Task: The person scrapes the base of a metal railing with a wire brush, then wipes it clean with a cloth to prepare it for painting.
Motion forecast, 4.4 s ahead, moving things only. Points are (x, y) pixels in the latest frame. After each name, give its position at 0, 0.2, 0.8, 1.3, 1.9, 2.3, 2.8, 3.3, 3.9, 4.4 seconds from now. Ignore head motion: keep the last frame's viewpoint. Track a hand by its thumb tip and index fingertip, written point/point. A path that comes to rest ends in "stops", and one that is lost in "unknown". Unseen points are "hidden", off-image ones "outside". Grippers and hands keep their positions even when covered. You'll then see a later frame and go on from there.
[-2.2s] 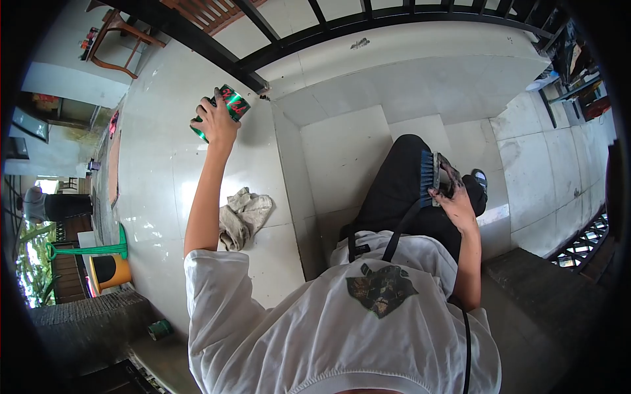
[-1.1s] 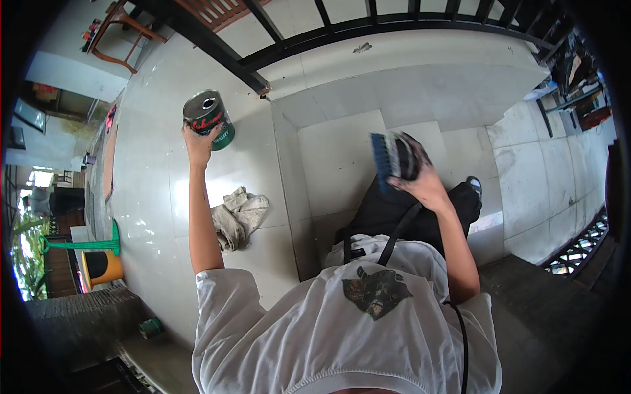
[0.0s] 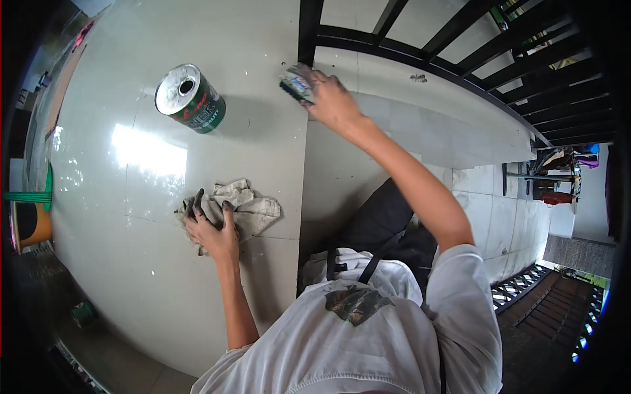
hand scrub brush: (299, 86) (316, 89) (318, 86) (290, 71) (288, 75) (305, 80) (310, 80) (316, 90) (296, 87) (305, 96)
left hand: (225, 206)/(197, 197) (227, 202)/(204, 194) (226, 201)/(208, 196) (224, 205)/(207, 194) (401, 218)/(394, 208) (400, 229)/(395, 223) (405, 242)/(397, 235) (402, 236)/(395, 231) (406, 233)/(404, 225) (404, 226)/(399, 220)
right hand: (307, 103)/(306, 67) (319, 108)/(321, 72) (326, 101)/(328, 67) (316, 90)/(287, 72) (315, 87)/(283, 71) (330, 94)/(304, 72) (325, 97)/(309, 73) (327, 105)/(325, 67) (297, 101)/(307, 64) (313, 111)/(313, 75)

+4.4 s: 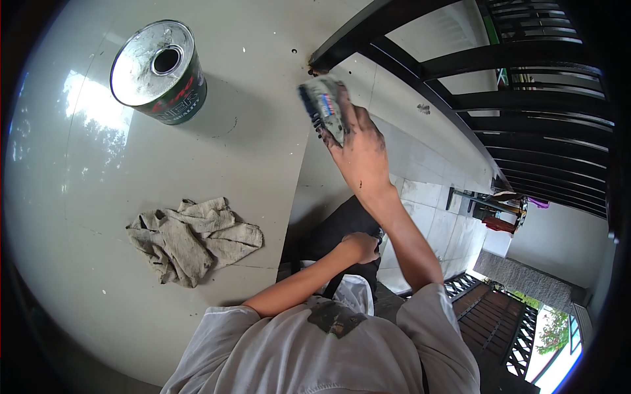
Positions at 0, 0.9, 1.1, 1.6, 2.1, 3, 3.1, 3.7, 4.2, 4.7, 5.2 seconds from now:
hand scrub brush: (324, 110) (327, 94) (321, 92) (306, 89) (293, 70) (294, 76) (290, 75) (290, 62) (308, 74) (300, 76) (287, 65)
left hand: (379, 255)/(371, 245) (379, 254)/(368, 247) (380, 256)/(370, 249) (381, 251)/(371, 243) (380, 247)/(371, 238) (380, 247)/(370, 238) (382, 248)/(373, 239) (379, 247)/(375, 238) (384, 247)/(382, 236) (383, 247)/(369, 243) (384, 243)/(371, 236)
right hand: (328, 131)/(345, 89) (341, 115)/(331, 77) (328, 115)/(336, 71) (319, 115)/(326, 69) (315, 91)/(328, 60) (315, 95)/(328, 59) (312, 95)/(318, 59) (308, 88)/(319, 47) (263, 65)/(278, 57) (260, 88)/(271, 75) (258, 84)/(262, 68)

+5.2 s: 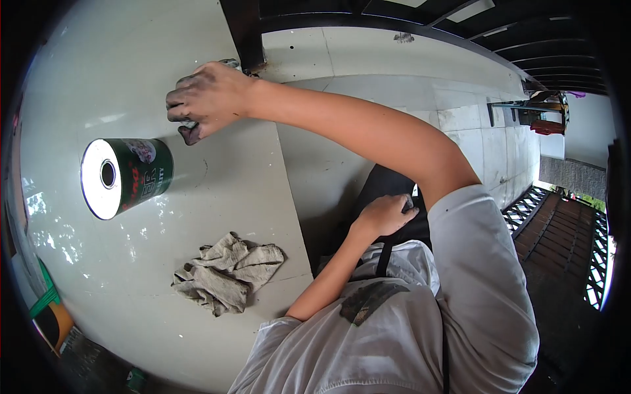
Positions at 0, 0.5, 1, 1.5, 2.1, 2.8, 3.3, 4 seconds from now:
hand scrub brush: (211, 91) (233, 108) (249, 107) (244, 107) (246, 106) (223, 112) (210, 113) (266, 105)
right hand: (196, 126)/(190, 110) (224, 140)/(203, 127) (249, 140)/(229, 126) (243, 144)/(220, 128) (246, 140)/(223, 127) (221, 141)/(203, 129) (208, 137)/(192, 123) (262, 123)/(245, 109)

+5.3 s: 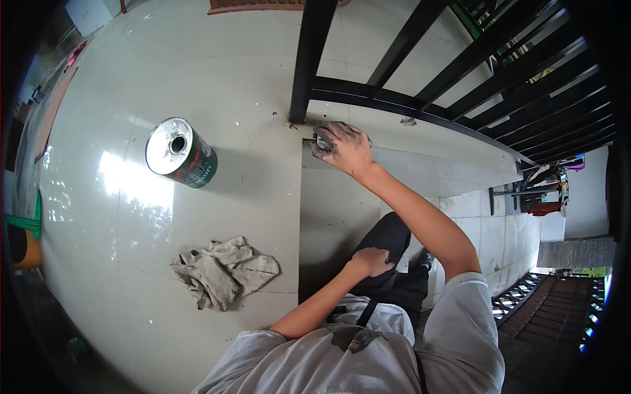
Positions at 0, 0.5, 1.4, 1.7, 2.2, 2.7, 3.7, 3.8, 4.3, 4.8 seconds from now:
hand scrub brush: (330, 141) (390, 214) (411, 264) (408, 266) (406, 273) (404, 275) (403, 287) stops
dirty beige cloth: (223, 273) (223, 273) (273, 208) (245, 153) (264, 131) (298, 154) (269, 135) (262, 125) (253, 119) (261, 141)
left hand: (393, 265)/(381, 259) (389, 262)/(376, 253) (300, 222)/(286, 199) (271, 148)/(246, 128) (283, 136)/(274, 126) (316, 167)/(306, 157) (286, 131)/(273, 120) (278, 118)/(265, 107) (271, 112)/(261, 102) (283, 142)/(273, 127)
right hand: (315, 147)/(317, 130) (412, 194)/(397, 190) (429, 256)/(417, 249) (427, 260)/(416, 250) (423, 264)/(414, 257) (420, 265)/(409, 259) (415, 273)/(407, 268) stops

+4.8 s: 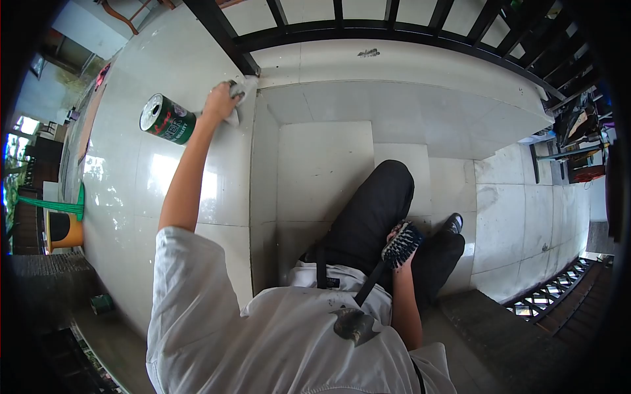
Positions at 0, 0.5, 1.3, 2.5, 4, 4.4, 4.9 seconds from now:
green metal thinner can: (168, 120) (168, 120) (168, 120) (168, 121) (204, 102) (412, 123) (506, 108)
hand scrub brush: (402, 245) (404, 247) (420, 243) (423, 245) (419, 239) (429, 245) (434, 247)
dirty beige cloth: (231, 101) (245, 102) (207, 173) (227, 183) stops
left hand: (238, 95)/(232, 86) (246, 92)/(235, 86) (193, 151)/(187, 143) (164, 131)/(138, 132) (217, 118)/(182, 92) (439, 167)/(431, 109) (531, 151)/(540, 96)
right hand: (415, 231)/(405, 222) (423, 234)/(409, 224) (441, 240)/(433, 226) (444, 241)/(438, 233) (438, 237)/(430, 225) (447, 244)/(441, 232) (451, 247)/(447, 233)

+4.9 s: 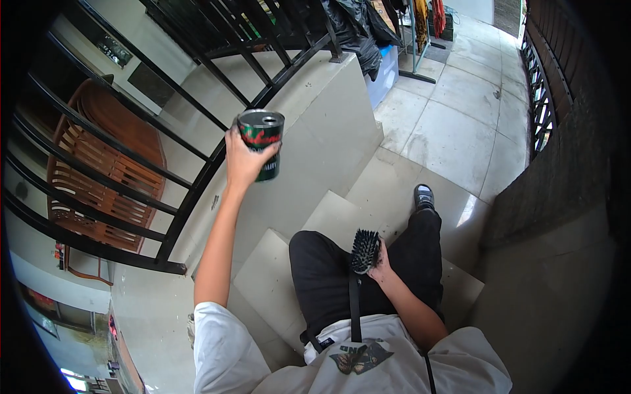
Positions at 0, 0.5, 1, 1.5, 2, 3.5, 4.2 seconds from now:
green metal thinner can: (260, 144) (279, 131) (289, 110) (298, 97) (309, 133) (266, 291) (267, 291)
hand scrub brush: (365, 251) (373, 248) (379, 247) (379, 244) (380, 243) (360, 251) (359, 251)
left hand: (277, 146)/(240, 121) (298, 125)/(263, 107) (310, 105)/(276, 91) (315, 98)/(292, 75) (324, 132)/(293, 114) (280, 293)/(255, 299) (212, 332)/(203, 333)
right hand: (378, 235)/(362, 233) (387, 232)/(372, 230) (393, 232)/(379, 229) (393, 226)/(379, 224) (396, 226)/(379, 225) (370, 238)/(357, 237) (370, 237)/(357, 236)

